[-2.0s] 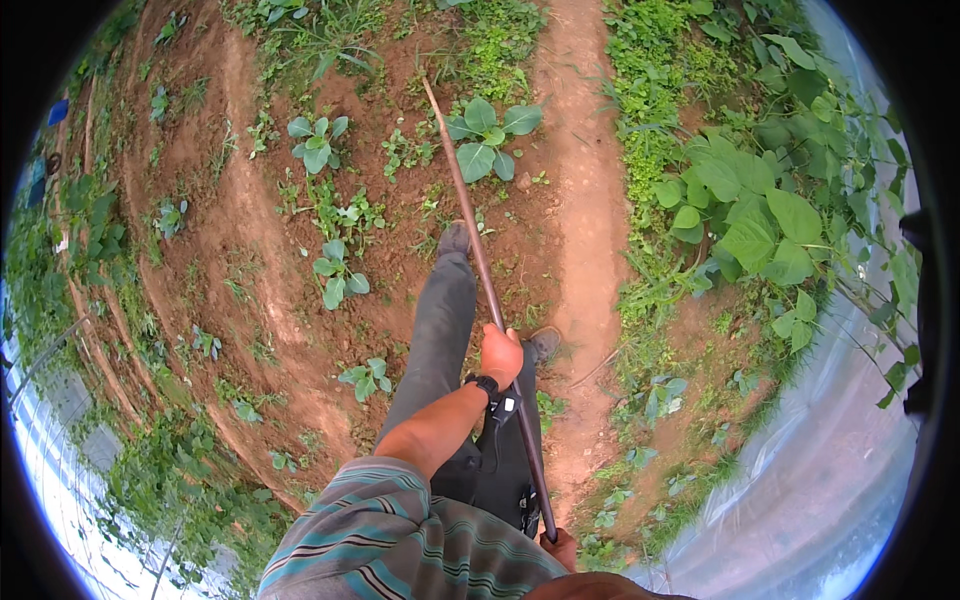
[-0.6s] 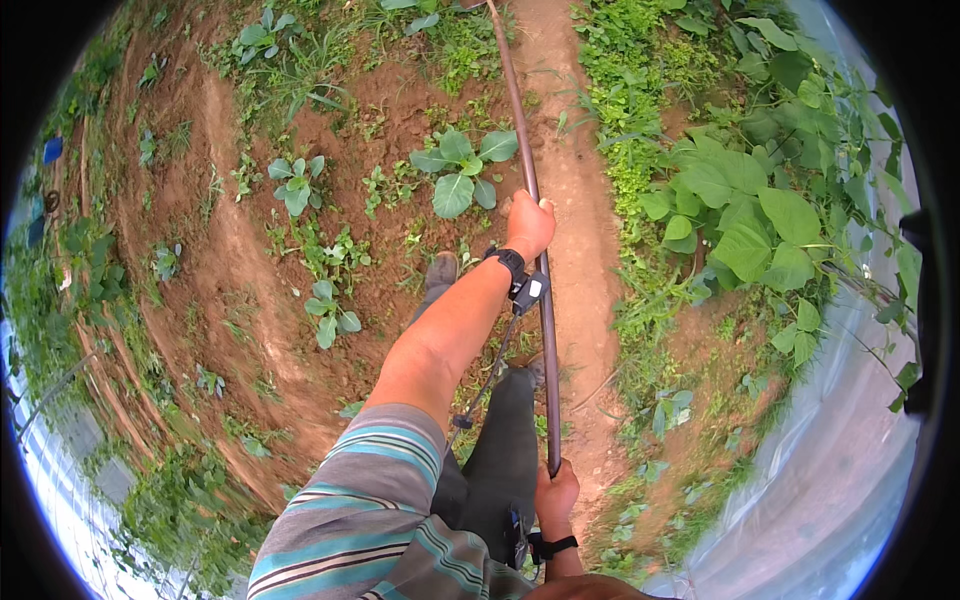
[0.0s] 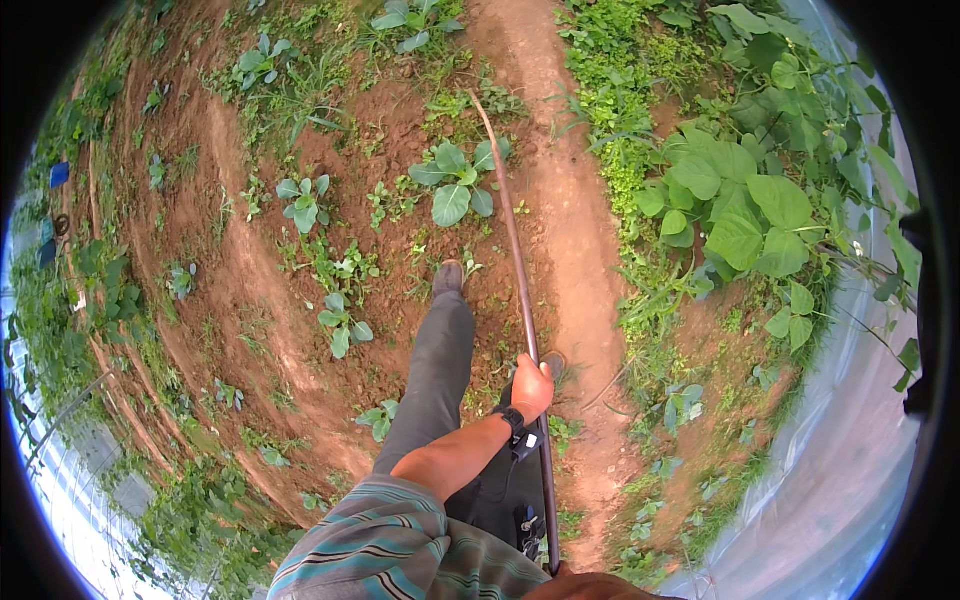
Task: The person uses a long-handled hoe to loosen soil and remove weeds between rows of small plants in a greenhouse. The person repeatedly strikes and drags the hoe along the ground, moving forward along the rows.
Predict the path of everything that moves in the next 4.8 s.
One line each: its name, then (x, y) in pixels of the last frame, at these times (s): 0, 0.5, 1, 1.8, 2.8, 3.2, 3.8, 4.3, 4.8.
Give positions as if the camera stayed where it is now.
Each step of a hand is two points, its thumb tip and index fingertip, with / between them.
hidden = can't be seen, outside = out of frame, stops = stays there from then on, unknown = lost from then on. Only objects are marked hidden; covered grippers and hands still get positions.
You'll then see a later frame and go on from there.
long-handled wooden hoe: (523, 292) (506, 142) (493, 201) (521, 285) (494, 270) (384, 145) (427, 182) (502, 274) (391, 172)
left hand: (544, 360)/(532, 362) (523, 169)/(510, 173) (510, 245)/(499, 248) (542, 331)/(529, 333) (529, 346)/(514, 347) (406, 159)/(394, 166) (454, 208)/(444, 213) (540, 352)/(525, 353) (416, 193)/(408, 201)
right hand: (543, 564)/(550, 569) (522, 430)/(535, 435) (519, 492)/(530, 498) (551, 545)/(559, 548) (567, 547)/(573, 552) (477, 393)/(488, 395) (517, 449)/(525, 452) (582, 557)/(589, 562) (498, 431)/(512, 429)

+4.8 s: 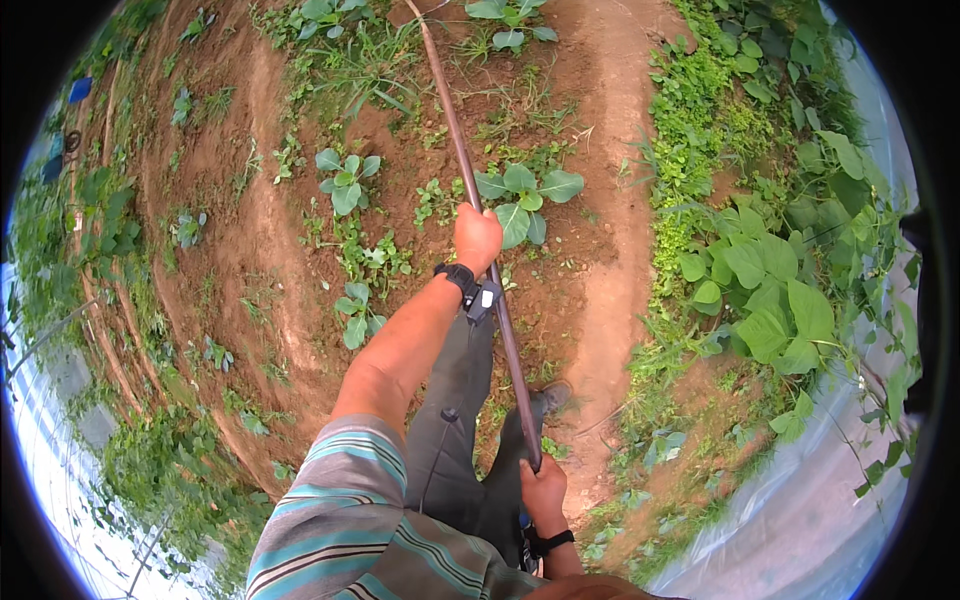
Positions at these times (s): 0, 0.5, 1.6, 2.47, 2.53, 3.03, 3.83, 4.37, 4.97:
long-handled wooden hoe: (471, 187) (492, 286) (477, 315) (527, 374) (532, 380) (506, 370) (536, 387) (443, 290) (184, 432)
left hand: (491, 216)/(478, 220) (519, 336)/(506, 339) (512, 379)/(500, 382) (567, 452)/(562, 457) (573, 480)/(568, 482) (538, 399)/(538, 405) (571, 477)/(565, 479) (457, 361)/(455, 350) (216, 431)/(221, 426)
right hand: (524, 466)/(535, 466) (550, 543)/(559, 543) (559, 562)/(569, 562) outside outside (592, 568)/(601, 566) outside (547, 552)/(558, 547) outside

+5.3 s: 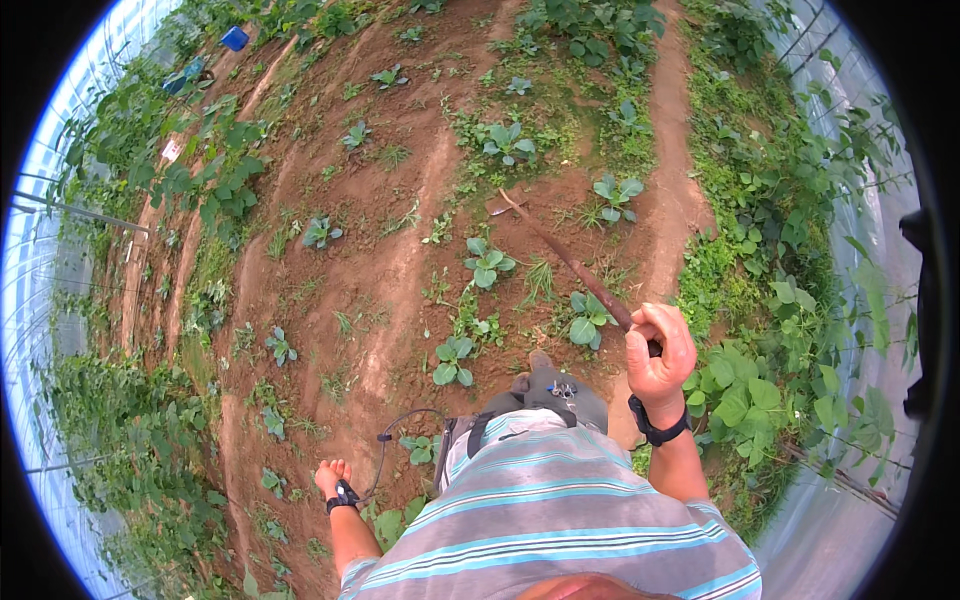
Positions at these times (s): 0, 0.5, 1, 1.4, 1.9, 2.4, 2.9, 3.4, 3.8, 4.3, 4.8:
long-handled wooden hoe: (576, 267) (530, 218) (429, 233) (374, 227) (311, 137) (257, 121) (240, 180) (243, 200) (241, 190) (239, 177) (237, 183)
left hand: (322, 462)/(326, 461) (373, 563)/(381, 560) (297, 531)/(301, 524) (356, 468)/(364, 453) (310, 441)/(321, 442) (220, 376)/(229, 382) (209, 291)/(218, 291) (213, 296)/(223, 296) (208, 305)/(217, 305) (210, 315)/(221, 317) (204, 263)/(215, 264)
right hand: (629, 333)/(646, 306) (653, 221)/(653, 192) (497, 164)/(501, 145) (401, 153)/(410, 135) (297, 49)/(300, 41) (252, 76)/(260, 65) (234, 193)/(238, 185) (238, 224)/(241, 216) (237, 205)/(240, 197) (236, 177)/(240, 167) (232, 189)/(236, 180)

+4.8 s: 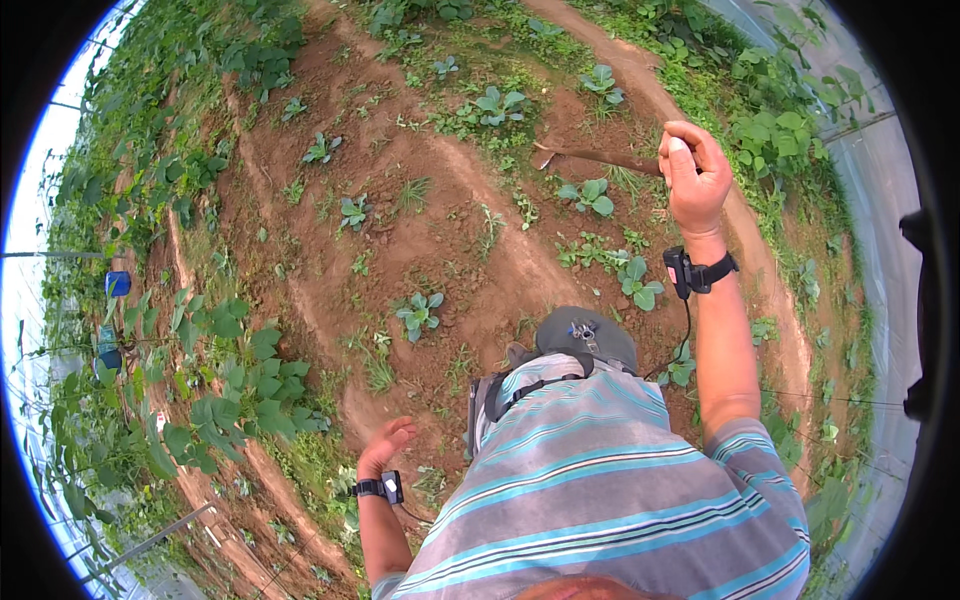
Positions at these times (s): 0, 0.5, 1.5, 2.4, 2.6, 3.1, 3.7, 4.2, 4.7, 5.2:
long-handled wooden hoe: (607, 157) (669, 151) (572, 183) (557, 161) (562, 194) (575, 272) (567, 249) (536, 142) (554, 193) (561, 260)
left hand: (407, 431)/(410, 421) (387, 203)/(389, 198) (586, 203)/(584, 207) (560, 177)/(553, 182) (564, 209)/(557, 215) (581, 301)/(573, 305) (579, 280)/(574, 286) (540, 155)/(534, 161) (563, 209)/(556, 214) (592, 301)/(587, 309)
right hand: (672, 140)/(666, 127) (732, 183)/(720, 171) (625, 361)/(631, 360) (567, 290)/(575, 297) (578, 339)/(584, 344) (594, 455)/(602, 458) (593, 434)/(601, 437) (561, 257)/(567, 260) (578, 346)/(586, 349) (637, 474)/(645, 479)

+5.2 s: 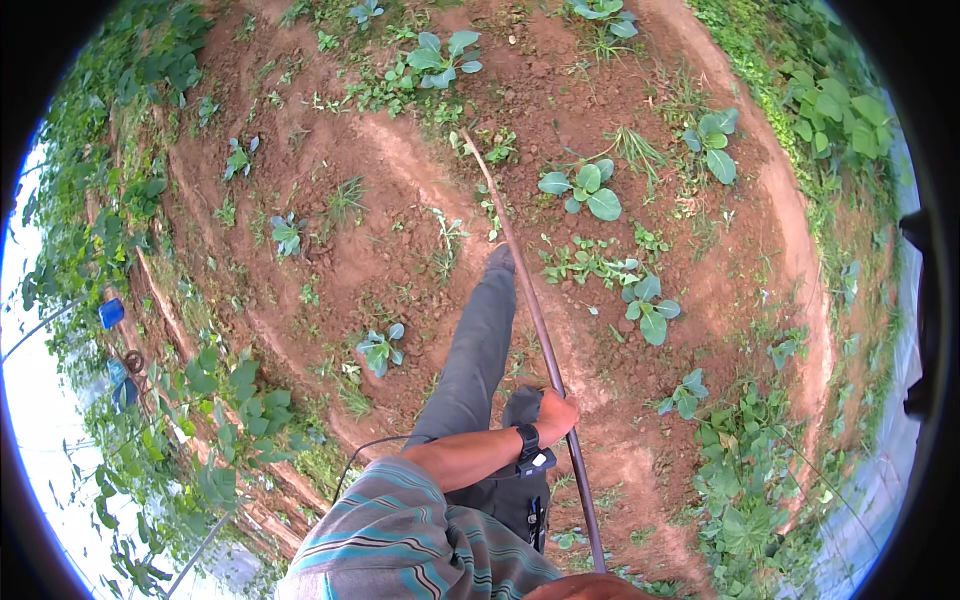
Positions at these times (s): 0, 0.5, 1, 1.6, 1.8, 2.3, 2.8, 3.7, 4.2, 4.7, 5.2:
long-handled wooden hoe: (537, 315) (430, 165) (460, 198) (440, 172) (439, 159) (455, 217) (517, 315) (487, 257) (564, 338) (422, 191) (523, 320)
left hand: (571, 394)/(564, 401) (451, 178)/(445, 188) (485, 221)/(478, 230) (456, 184)/(448, 195) (456, 174)/(450, 184) (473, 234)/(466, 241) (535, 339)/(525, 343) (512, 275)/(503, 283) (597, 410)/(585, 413) (442, 206)/(437, 216) (559, 373)/(547, 372)
right hand: (584, 586)/(594, 587) (523, 394)/(535, 395) (546, 447)/(558, 449) (521, 408)/(531, 407) (507, 395)/(521, 396) (528, 457)/(538, 455) (583, 535)/(593, 533) (583, 492)/(592, 494) (617, 585)/(624, 587) (526, 429)/(534, 429) (616, 556)/(622, 558)

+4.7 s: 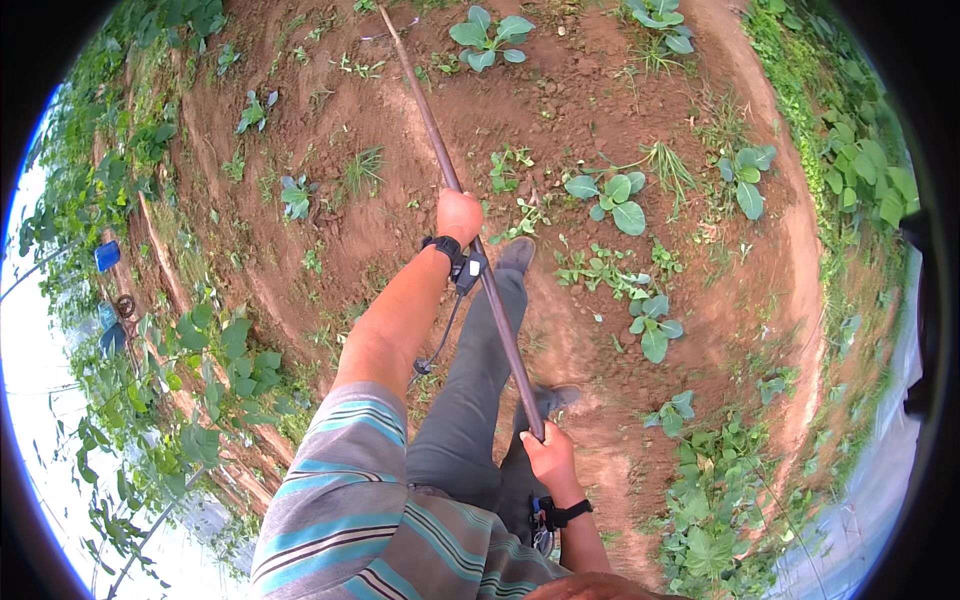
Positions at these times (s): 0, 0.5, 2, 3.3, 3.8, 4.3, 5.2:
long-handled wooden hoe: (451, 180) (533, 324) (438, 153) (536, 326) (604, 588) outside outside
left hand: (469, 197)/(462, 206) (560, 381)/(548, 378) (463, 180)/(454, 187) (575, 338)/(573, 343) (606, 430)/(609, 446) (414, 463)/(415, 463) (357, 463)/(360, 463)
right hand: (524, 438)/(531, 438) (587, 563)/(592, 565) (509, 409)/(526, 402) (629, 591)/(645, 584) outside unknown

